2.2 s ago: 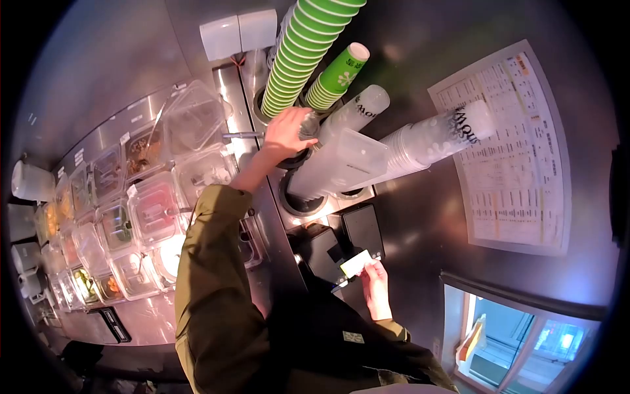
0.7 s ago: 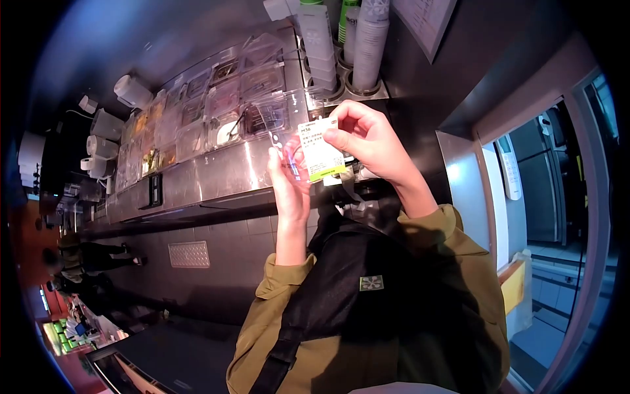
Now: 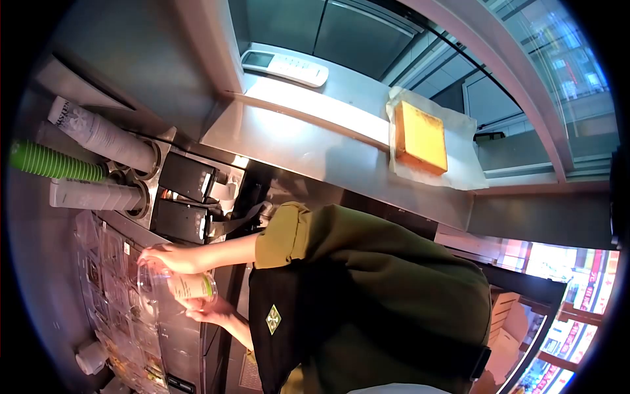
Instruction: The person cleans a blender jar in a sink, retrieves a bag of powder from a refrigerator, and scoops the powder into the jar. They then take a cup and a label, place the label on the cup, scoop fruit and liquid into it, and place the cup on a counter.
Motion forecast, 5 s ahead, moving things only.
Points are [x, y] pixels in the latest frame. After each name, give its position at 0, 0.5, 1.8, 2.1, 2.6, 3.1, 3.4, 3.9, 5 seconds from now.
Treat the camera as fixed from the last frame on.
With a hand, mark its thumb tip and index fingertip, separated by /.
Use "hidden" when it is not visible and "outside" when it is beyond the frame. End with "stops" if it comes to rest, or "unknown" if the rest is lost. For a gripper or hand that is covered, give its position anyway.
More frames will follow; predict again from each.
clear plastic cup: [173, 289] [180, 308] stops
white and green order label: [192, 287] [177, 303] [168, 299] [168, 299] hidden hidden hidden hidden hidden
white and green order label: hidden hidden [211, 233] [165, 230] [131, 170] [84, 145] [87, 140] [96, 154] [58, 128]
green paper cup: [81, 134] [81, 134] [81, 134] [81, 134] [81, 134] [88, 131] [73, 121] [70, 129] [69, 141]
left hand: [181, 312]/[172, 287] [189, 298]/[179, 314] [208, 237]/[206, 237] [176, 243]/[169, 240] [45, 254]/[41, 245] [87, 127]/[76, 115] [72, 111]/[62, 108] [68, 117]/[61, 118] [69, 135]/[59, 139]
right hand: [142, 253]/[140, 265] [225, 227]/[219, 212] [238, 231]/[237, 233] [208, 212]/[208, 214] [134, 162]/[133, 164] [86, 139]/[88, 136] [90, 130]/[91, 131] [99, 142]/[98, 145] [70, 139]/[62, 123]

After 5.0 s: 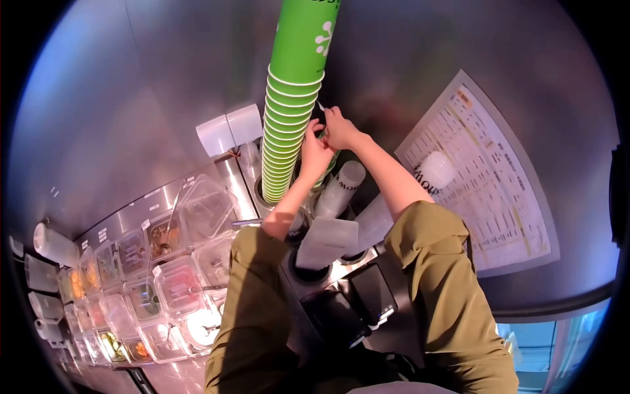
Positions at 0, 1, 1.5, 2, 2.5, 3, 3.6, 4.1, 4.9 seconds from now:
clear plastic cup: [275, 380] [275, 380] [275, 380] [275, 380] [275, 380] [275, 380] [275, 380] [275, 380] outside
white and green order label: [321, 106] [326, 107] [329, 101] [379, 18] hidden hidden hidden hidden outside
green paper cup: [328, 146] [326, 146] [327, 140] [371, 96] hidden hidden outside outside outside
left hand: [337, 143]/[316, 121] [315, 163]/[314, 164] [316, 165]/[317, 169] [332, 175]/[333, 179] unknown
right hand: [325, 141]/[328, 110] [333, 133]/[332, 108] [333, 123]/[334, 102] [377, 68]/[387, 28] unknown

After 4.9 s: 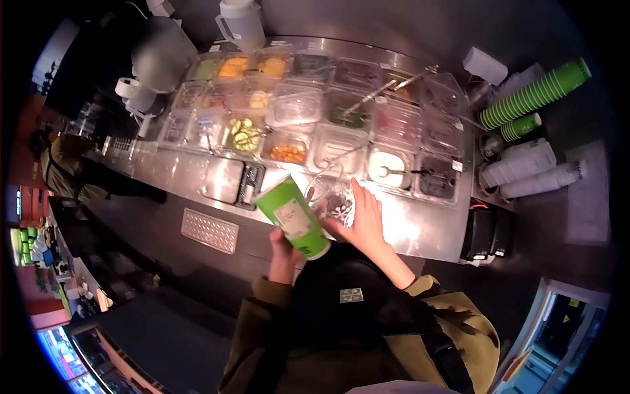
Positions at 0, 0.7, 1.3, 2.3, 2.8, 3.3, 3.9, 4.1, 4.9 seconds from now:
clear plastic cup: [332, 198] [333, 181] [290, 146] [352, 145] [349, 143] [345, 148] [343, 148] [340, 147] [362, 115]
white and green order label: hidden hidden [298, 151] [361, 149] [358, 147] [355, 152] [352, 152] [348, 153] [367, 121]
green paper cup: [293, 218] [170, 179] [172, 166] stops
clear square bin lid: [399, 125] [399, 125] [399, 125] [396, 124] [402, 127] [394, 182] stops
long steel ladle: hidden hidden hidden [429, 132] [418, 130] [407, 127] [405, 123] [408, 133] [408, 137]
left hand: [277, 229]/[293, 200] [182, 169]/[169, 177] [294, 154]/[273, 127] [358, 148]/[331, 132] [357, 150]/[331, 130] [353, 153]/[326, 136] [348, 153]/[323, 134] [344, 152]/[320, 134] [377, 128]/[349, 100]
right hand: [332, 220]/[355, 179] [328, 200]/[346, 172] [303, 170]/[307, 143] [403, 125]/[402, 121] [407, 120]/[404, 117] [428, 138]/[432, 130] [418, 141]/[418, 141] [427, 147]/[426, 145] [425, 156]/[423, 159]

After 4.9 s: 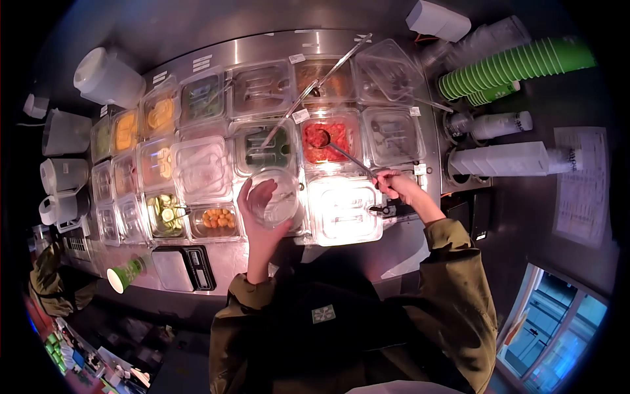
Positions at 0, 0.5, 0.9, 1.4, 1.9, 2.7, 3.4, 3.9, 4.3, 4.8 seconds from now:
clear plastic cup: [273, 198] [339, 140] [336, 149] [290, 159] [232, 251] [230, 301] [250, 344] [258, 375] [276, 355] [297, 336]
clear square bin lid: [345, 210] [345, 210] [345, 210] [345, 210] [346, 212] [330, 144] stops
long steel ladle: [349, 158] [380, 173] [378, 182] [379, 151] [350, 120] stops
clear square bin lid: [337, 204] [337, 204] [337, 204] [337, 204] [337, 204] [337, 204] [335, 201] [334, 205] [337, 264] [331, 265]
left hand: [297, 218]/[249, 177] [358, 160]/[314, 122] [358, 174]/[311, 130] [319, 175]/[265, 148] [260, 253]/[209, 243] [249, 300]/[205, 297] [273, 348]/[231, 339] [275, 377]/[242, 371] [295, 358]/[259, 352] [319, 339]/[276, 330]
right hand: [377, 178]/[374, 183] [429, 219]/[425, 203] [430, 229]/[423, 208] [415, 199]/[405, 193] [347, 218]/[344, 206] [338, 192]/[336, 185] [348, 226]/[342, 207] [347, 213]/[341, 203] [343, 262]/[342, 257] [289, 225]/[285, 219]

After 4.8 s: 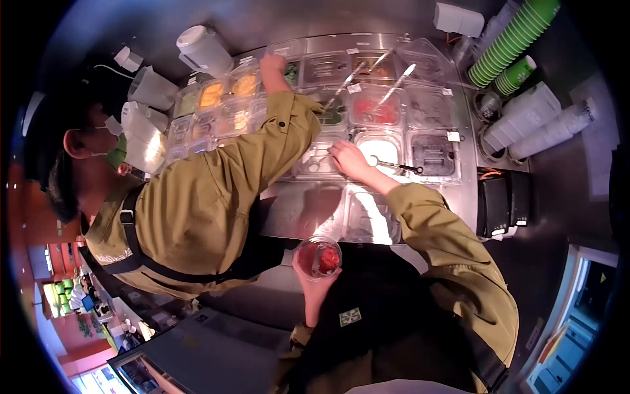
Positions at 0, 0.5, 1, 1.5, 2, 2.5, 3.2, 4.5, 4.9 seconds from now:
clear plastic cup: [319, 259] [302, 244] [296, 236] [296, 233] [296, 235] [291, 242] [162, 221] [139, 198] [141, 194]
clear square bin lid: [319, 160] [313, 202] [311, 207] stops
black measuring spoon: [329, 153] [329, 153] [326, 156] [332, 166] [325, 169] [327, 169] [315, 160] stops
left hand: [340, 270]/[300, 248] [322, 254]/[282, 235] [319, 248]/[279, 227] [316, 245]/[278, 226] [317, 246]/[277, 225] [311, 251]/[272, 234] [173, 223]/[154, 215] [145, 203]/[135, 193] [146, 197]/[137, 188]
right hand: [335, 158]/[332, 152] [312, 199]/[311, 194] [342, 144]/[343, 143] [346, 169]/[342, 165] [335, 175]/[332, 169] [338, 172]/[338, 167] [178, 171]/[176, 166] [180, 171]/[180, 170] [182, 174]/[186, 175]

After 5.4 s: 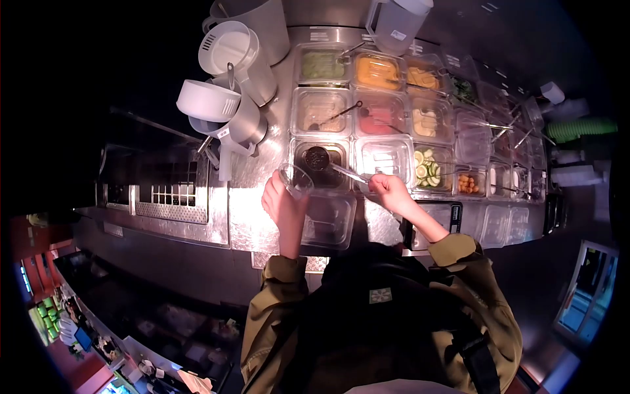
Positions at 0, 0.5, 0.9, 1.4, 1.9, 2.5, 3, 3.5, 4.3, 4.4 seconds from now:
clear plastic cup: [292, 184] [290, 179] [269, 212] [263, 248] [303, 261] [508, 242] [520, 238] [517, 194] stops
black measuring spoon: [507, 187] [507, 187] [507, 187] [507, 187] [507, 187] [505, 186] [505, 194] [529, 189] [539, 200] [535, 200]
clear square bin lid: [328, 220] [328, 220] [328, 220] [318, 221] [351, 166] [450, 177] stops
left hand: [304, 193]/[277, 172] [312, 190]/[270, 171] [289, 216]/[244, 206] [276, 251]/[236, 245] [306, 265]/[273, 260] [517, 250]/[494, 239] [525, 244]/[514, 230] [519, 204]/[513, 187] [527, 201]/[521, 182] [527, 201]/[519, 181]
right hand: [372, 186]/[371, 191] [374, 192]/[372, 198] [360, 183]/[364, 182] [322, 220]/[320, 216] [335, 175]/[334, 166] [510, 188]/[509, 186] [508, 195]/[508, 194] [533, 199]/[532, 199] [543, 211]/[544, 205] [540, 211]/[540, 208]

